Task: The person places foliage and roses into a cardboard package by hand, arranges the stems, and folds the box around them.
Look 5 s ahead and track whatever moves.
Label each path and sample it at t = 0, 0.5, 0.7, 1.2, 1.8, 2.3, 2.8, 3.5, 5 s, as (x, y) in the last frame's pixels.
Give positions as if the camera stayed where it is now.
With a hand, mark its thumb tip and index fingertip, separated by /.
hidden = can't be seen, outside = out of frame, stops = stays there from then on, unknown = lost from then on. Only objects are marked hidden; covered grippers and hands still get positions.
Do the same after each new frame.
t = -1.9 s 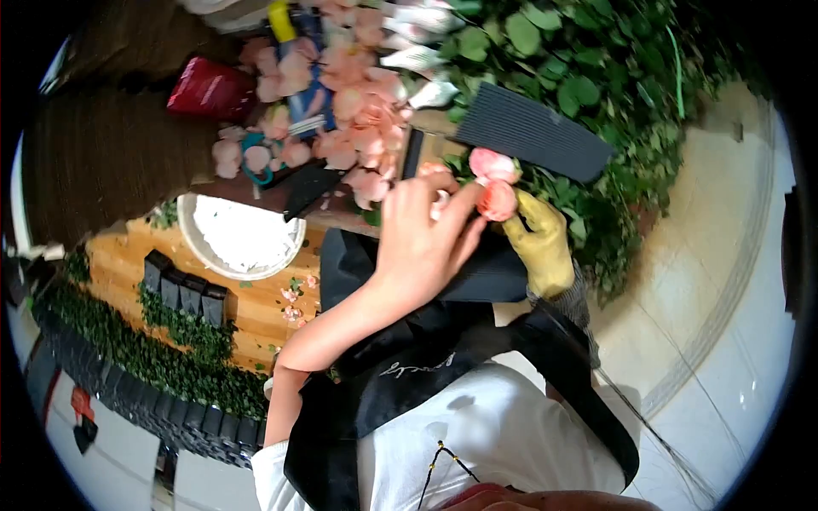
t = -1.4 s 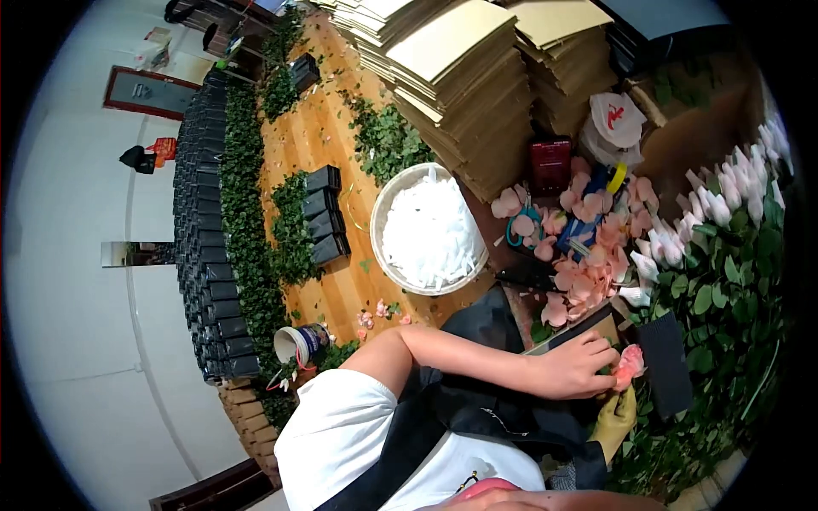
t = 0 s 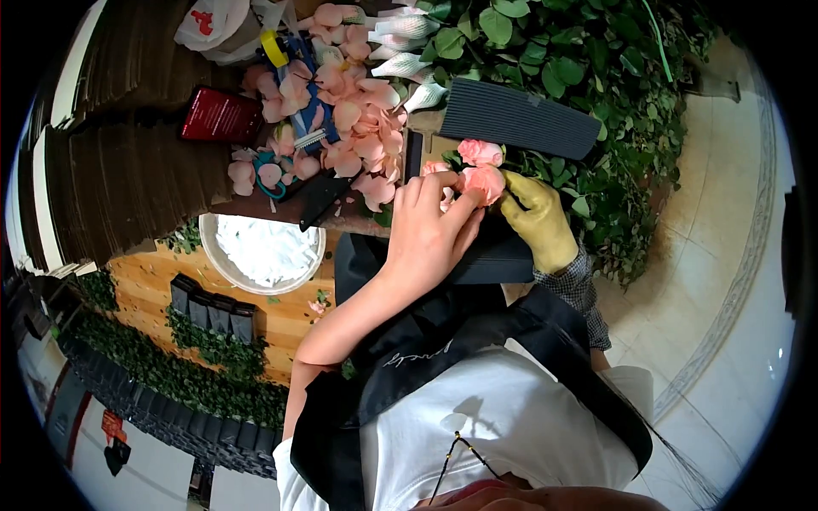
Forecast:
left hand: (468, 215)/(476, 194) (461, 217)/(476, 192) (460, 210)/(467, 185) (462, 207)/(463, 182) (469, 212)/(465, 193) (469, 216)/(479, 200) (461, 195)/(470, 178) (462, 197)/(459, 185) (422, 186)/(419, 198)

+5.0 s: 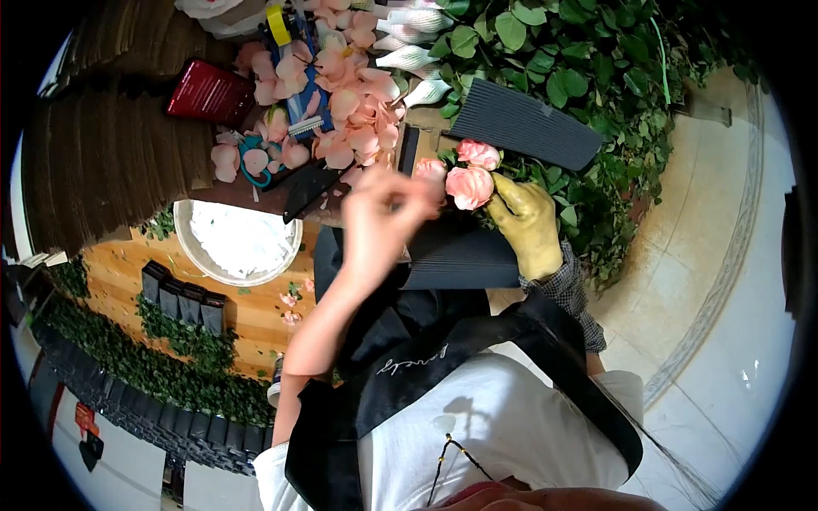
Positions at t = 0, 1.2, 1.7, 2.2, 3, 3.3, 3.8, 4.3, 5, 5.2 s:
open pink rose: (469, 187) (448, 149) (449, 154) (435, 158) (430, 148) (434, 150) (435, 153) hidden hidden hidden
black corrugated wrapping sheet: hidden hidden hidden hidden hidden hidden hidden (565, 53) (472, 67) (490, 71)
left hand: (424, 185)/(419, 197) (445, 165)/(432, 139) (439, 168)/(422, 143) (437, 170)/(424, 145) (443, 170)/(437, 174) (454, 184)/(441, 185) (455, 191)/(444, 180) (418, 172)/(448, 195) (404, 198)/(381, 196) (532, 206)/(553, 167)
right hand: (491, 196)/(490, 177) (461, 181)/(469, 172) (486, 193)/(488, 171) (463, 169)/(454, 144) (505, 207)/(496, 149) unknown

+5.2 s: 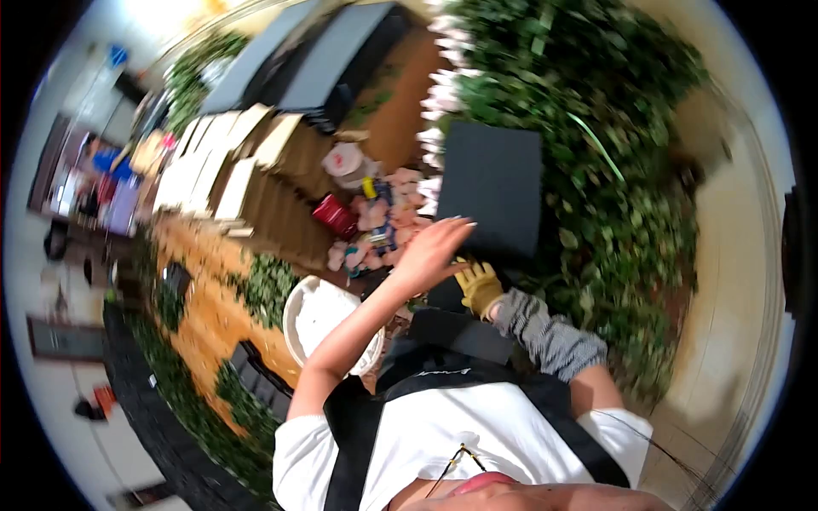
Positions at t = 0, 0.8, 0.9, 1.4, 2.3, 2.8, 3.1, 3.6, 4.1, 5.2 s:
black corrugated wrapping sheet: (488, 211) (485, 222) (487, 219) (485, 224) (477, 220) (491, 215) (491, 215) (485, 244) (484, 231) (484, 231)
brown cardboard strip: (235, 189) (247, 176) (244, 177) (429, 283) (454, 273) (460, 275) (456, 276) (458, 271) (457, 271) (460, 286)
left hand: (466, 258)/(465, 231) (249, 186)/(231, 177) (247, 191)/(239, 184) (425, 271)/(425, 279) (463, 297)/(457, 286) (465, 299)/(459, 286) (463, 300)/(457, 287) (468, 297)/(460, 288) (467, 297)/(458, 290) (460, 298)/(463, 275)
right hand: (464, 302)/(455, 264) (464, 302)/(456, 261) (465, 301)/(456, 261) (469, 300)/(462, 267) (467, 287)/(465, 273) (480, 333)/(485, 322) (481, 309)/(474, 285) (502, 223)/(484, 218) (537, 150)/(535, 137) (564, 271)/(553, 260)

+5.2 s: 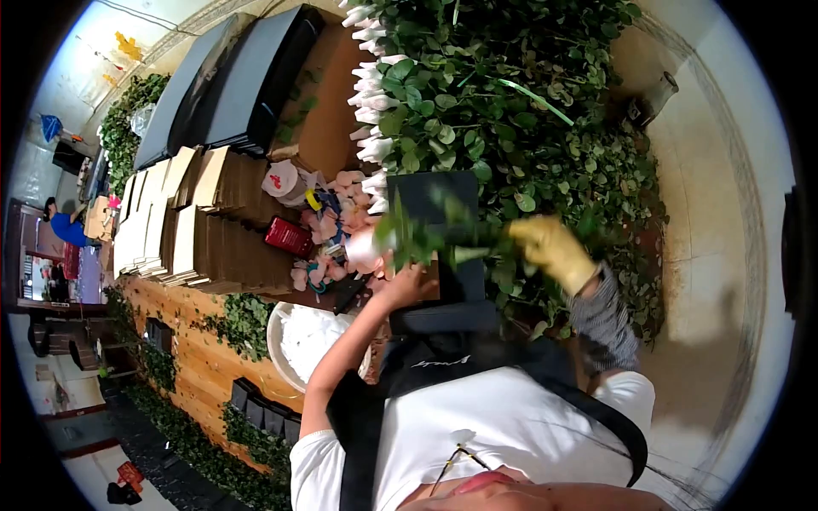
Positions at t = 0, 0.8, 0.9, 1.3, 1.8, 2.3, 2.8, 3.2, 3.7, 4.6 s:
brown cardboard strip: (428, 276) (419, 256) stops
pink rose with leafy stem: hidden hidden hidden (377, 145) (378, 246) hidden hidden hidden hidden hidden
pink rose with leafy stem: hidden hidden hidden hidden hidden hidden hidden (398, 100) (404, 179) (451, 156)
pink rose with leafy stem: hidden hidden hidden hidden hidden hidden hidden (414, 66) (425, 80) (448, 110)
left hand: (431, 288)/(428, 264) (430, 300)/(425, 276) (430, 298)/(425, 274) (430, 297)/(426, 275) (427, 296)/(424, 275) (420, 296)/(422, 274) (422, 292)/(425, 268) stops
right hand: (529, 238)/(515, 230) (476, 135)/(470, 116) (475, 121)/(468, 110) (459, 142)/(449, 125) (505, 241)/(492, 235) (497, 284)/(497, 279) (478, 107)/(476, 101) (519, 80)/(514, 76) (499, 151)/(489, 132) (580, 146)/(563, 115)

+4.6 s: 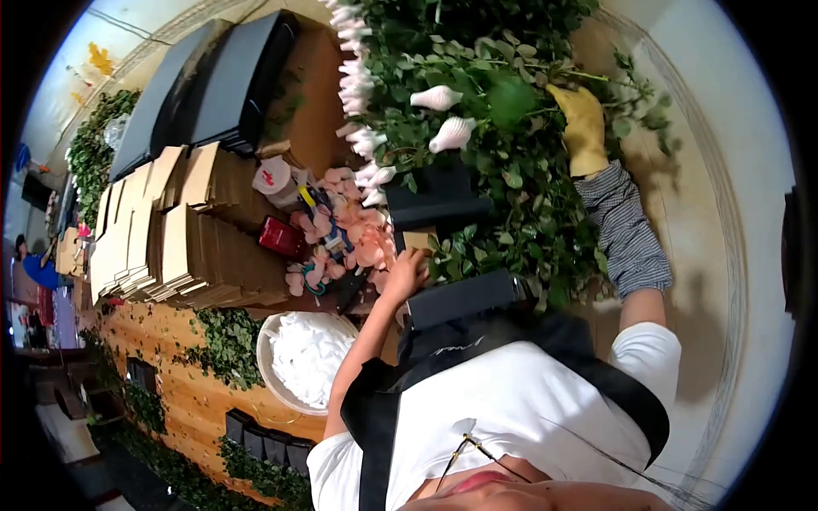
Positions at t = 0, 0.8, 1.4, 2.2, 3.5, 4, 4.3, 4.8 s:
pink rose with leafy stem: (452, 134) (424, 253) (409, 232) hidden hidden hidden hidden (420, 250)
pink rose with leafy stem: (437, 98) (426, 74) (417, 55) (435, 12) (416, 232) stops
white foam net sleeve: (451, 134) (427, 249) (413, 230) hidden hidden hidden hidden (419, 250)
white foam net sleeve: (436, 98) (425, 74) (417, 55) (434, 11) (415, 231) (420, 228) (417, 231) (419, 235)
left hand: (425, 270)/(427, 252) (416, 269)/(425, 250) (415, 260)/(425, 242) (414, 259)/(417, 240) (427, 269)/(423, 245) (434, 262)/(427, 244) (435, 259)/(426, 242) (396, 268)/(397, 276)
right hand: (565, 115)/(551, 89) (536, 235)/(522, 215) (501, 242)/(496, 233) (510, 115)/(512, 100) (505, 234)/(499, 220) (506, 242)/(500, 231) (501, 238)/(496, 228) (434, 272)/(433, 263)

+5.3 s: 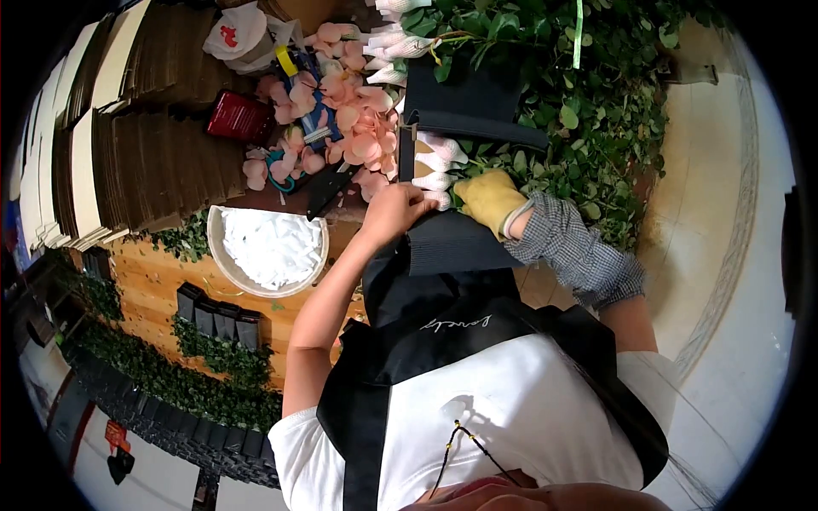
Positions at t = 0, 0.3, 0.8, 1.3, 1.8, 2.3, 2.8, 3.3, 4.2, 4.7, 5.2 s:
pink rose with leafy stem: (433, 161) (433, 161) (433, 161) (433, 161) (440, 162) (440, 159) (440, 159) (440, 159) (440, 159) (438, 162) (482, 159)
pink rose with leafy stem: (441, 146) (441, 146) (441, 146) (441, 146) (441, 146) (441, 146) (451, 144) (454, 145) (477, 167) (480, 144) (502, 139)
white foam net sleeve: (435, 199) (430, 201) (330, 189) hidden hidden hidden hidden hidden hidden hidden hidden
white foam net sleeve: (432, 161) (432, 161) (432, 161) (432, 161) (437, 162) (360, 179) hidden hidden hidden hidden hidden
left hand: (433, 204)/(418, 205) (357, 178)/(361, 194) (323, 177)/(327, 184) (428, 183)/(416, 191) (430, 158)/(414, 156) (371, 168)/(370, 172) (397, 158)/(397, 161) (425, 140)/(417, 147) (463, 190)/(448, 160) (425, 163)/(420, 159) (475, 179)/(469, 151)
right hand: (467, 210)/(466, 196) (472, 207)/(464, 197) (462, 206)/(462, 197) (455, 185)/(456, 178) (467, 171)/(471, 174) (461, 174)/(465, 164) (475, 150)/(480, 142) (469, 151)/(474, 133) (495, 186)/(501, 184) (496, 170)/(508, 176) (509, 169)/(517, 170)

